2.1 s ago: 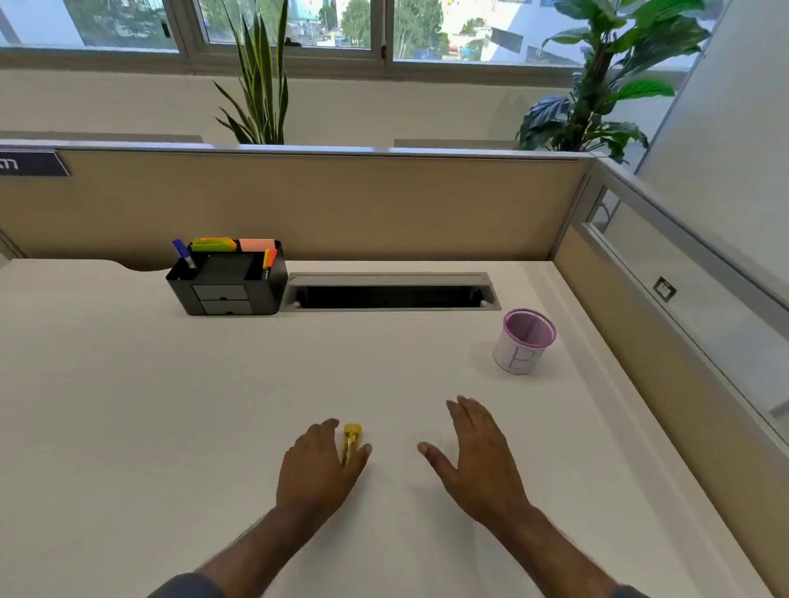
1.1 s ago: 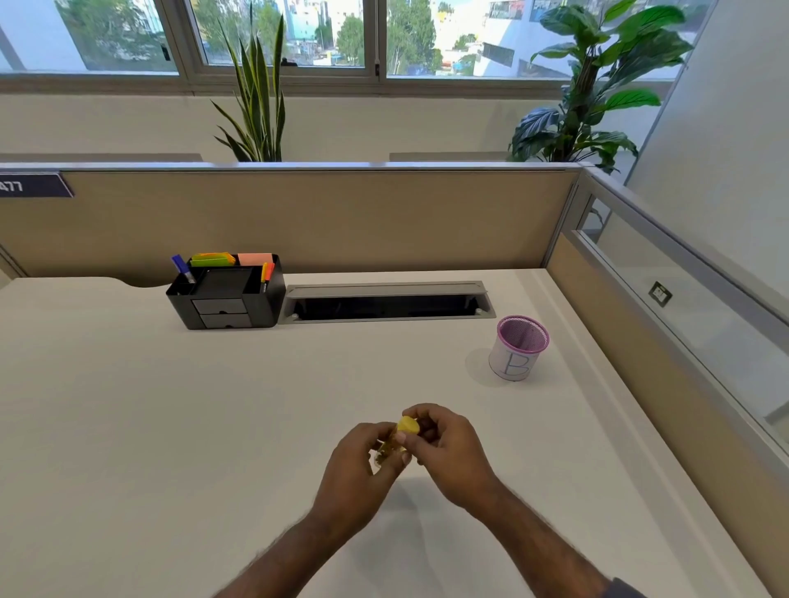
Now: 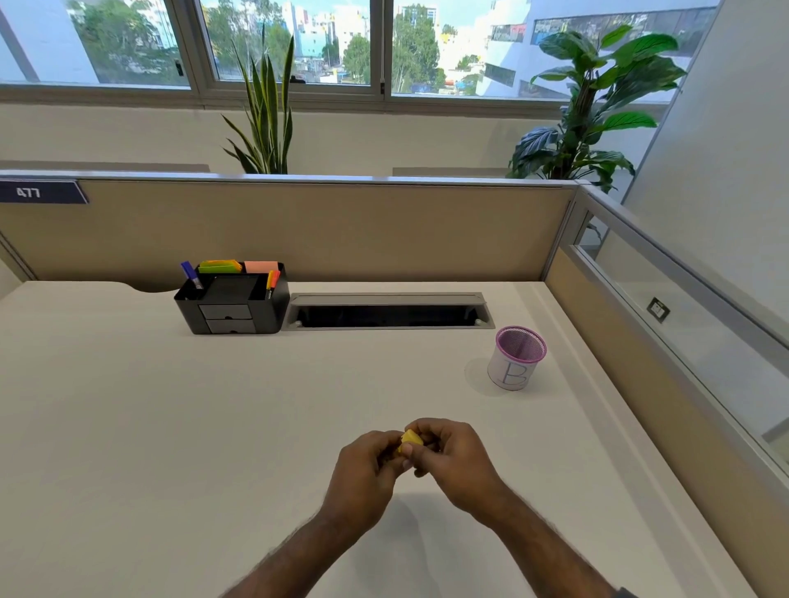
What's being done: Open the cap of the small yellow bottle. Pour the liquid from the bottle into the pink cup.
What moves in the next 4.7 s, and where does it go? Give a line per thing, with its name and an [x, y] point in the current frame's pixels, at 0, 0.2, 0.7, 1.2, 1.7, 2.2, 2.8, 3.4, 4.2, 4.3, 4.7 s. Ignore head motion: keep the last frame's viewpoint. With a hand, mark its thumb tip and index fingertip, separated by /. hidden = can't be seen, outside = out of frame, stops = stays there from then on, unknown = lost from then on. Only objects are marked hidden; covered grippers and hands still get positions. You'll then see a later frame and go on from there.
small translucent yellow bottle: [397, 451] [396, 450] [386, 455] [370, 457] [366, 457] [376, 441] [453, 393] [553, 340] [542, 336] stops
yellow bottle cap: [412, 438] [410, 437] [418, 434] [427, 450] [411, 476] stops
left hand: [409, 456]/[421, 446] [405, 454]/[415, 439] [398, 459]/[397, 439] [383, 460]/[382, 440] [379, 463]/[377, 441] [382, 443]/[380, 425] [433, 392]/[419, 370] [385, 417]/[364, 389] stops
right hand: [407, 446]/[404, 446] [404, 445]/[400, 438] [413, 444]/[415, 427] [422, 457]/[426, 443] [410, 480]/[402, 462] [415, 467]/[422, 430] [449, 404]/[454, 379] [560, 354]/[552, 329] [563, 344]/[547, 327] stops

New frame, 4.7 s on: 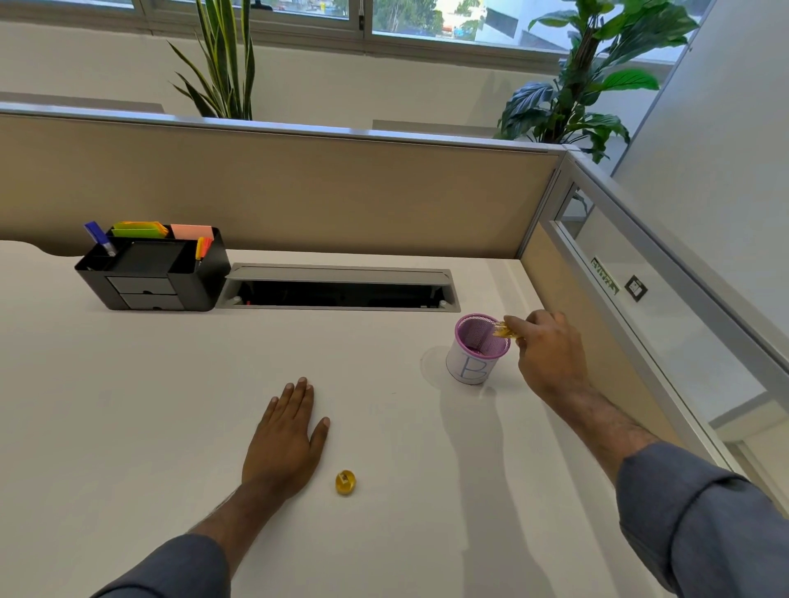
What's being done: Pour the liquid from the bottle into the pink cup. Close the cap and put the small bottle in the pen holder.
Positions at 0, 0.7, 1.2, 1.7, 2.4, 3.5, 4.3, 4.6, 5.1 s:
small translucent yellow bottle: [507, 330] [501, 327] [494, 331] [499, 332] [498, 334] [512, 329] [517, 341] [499, 354] [448, 359]
yellow bottle cap: [345, 482] [345, 482] [345, 482] [345, 482] [345, 482] [345, 482] [345, 482] [341, 473] [324, 416]
left hand: [323, 418]/[305, 382] [322, 417]/[304, 382] [321, 416]/[304, 381] [321, 416]/[304, 380] [322, 417]/[305, 381] [321, 416]/[304, 381] [375, 496]/[357, 432] [356, 485]/[350, 455] [335, 427]/[334, 404]
right hand: [530, 339]/[512, 319] [523, 336]/[508, 318] [523, 340]/[505, 320] [527, 340]/[510, 320] [532, 342]/[505, 322] [521, 336]/[519, 326] [514, 345]/[503, 343] [497, 360]/[487, 351] [448, 370]/[436, 362]

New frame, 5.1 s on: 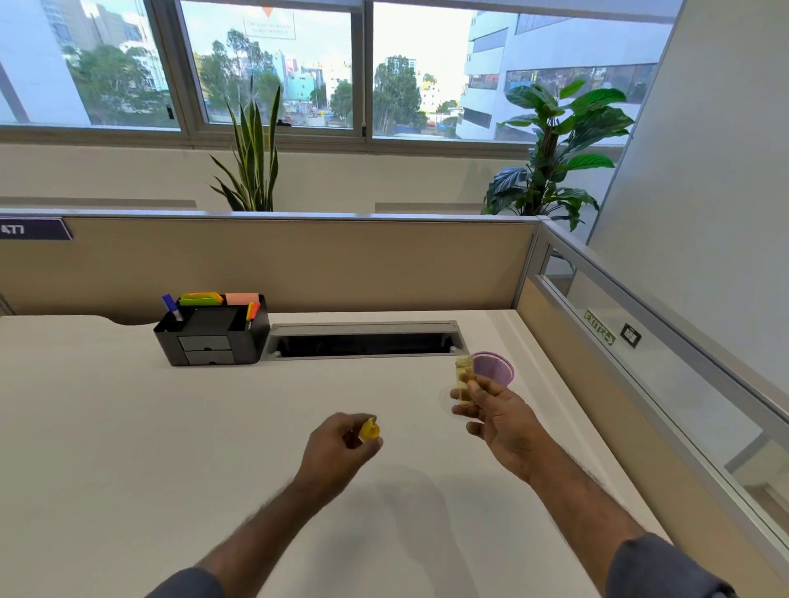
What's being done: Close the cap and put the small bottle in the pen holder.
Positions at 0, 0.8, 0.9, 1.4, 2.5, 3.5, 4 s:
small translucent yellow bottle: [465, 377] [379, 394] [372, 394] [346, 396] [298, 394] [239, 341] [212, 317]
yellow bottle cap: [370, 430] [352, 392] [347, 393] [325, 397] [279, 395] [220, 340] [194, 316]
left hand: [380, 438]/[377, 420] [355, 403]/[357, 377] [349, 402]/[352, 376] [317, 393]/[331, 388] [281, 403]/[290, 383] [220, 348]/[225, 328] [190, 321]/[193, 307]
right hand: [466, 385]/[456, 380] [392, 385]/[384, 384] [386, 386]/[378, 384] [355, 393]/[350, 381] [307, 385]/[305, 387] [241, 343]/[243, 339] [215, 320]/[219, 310]

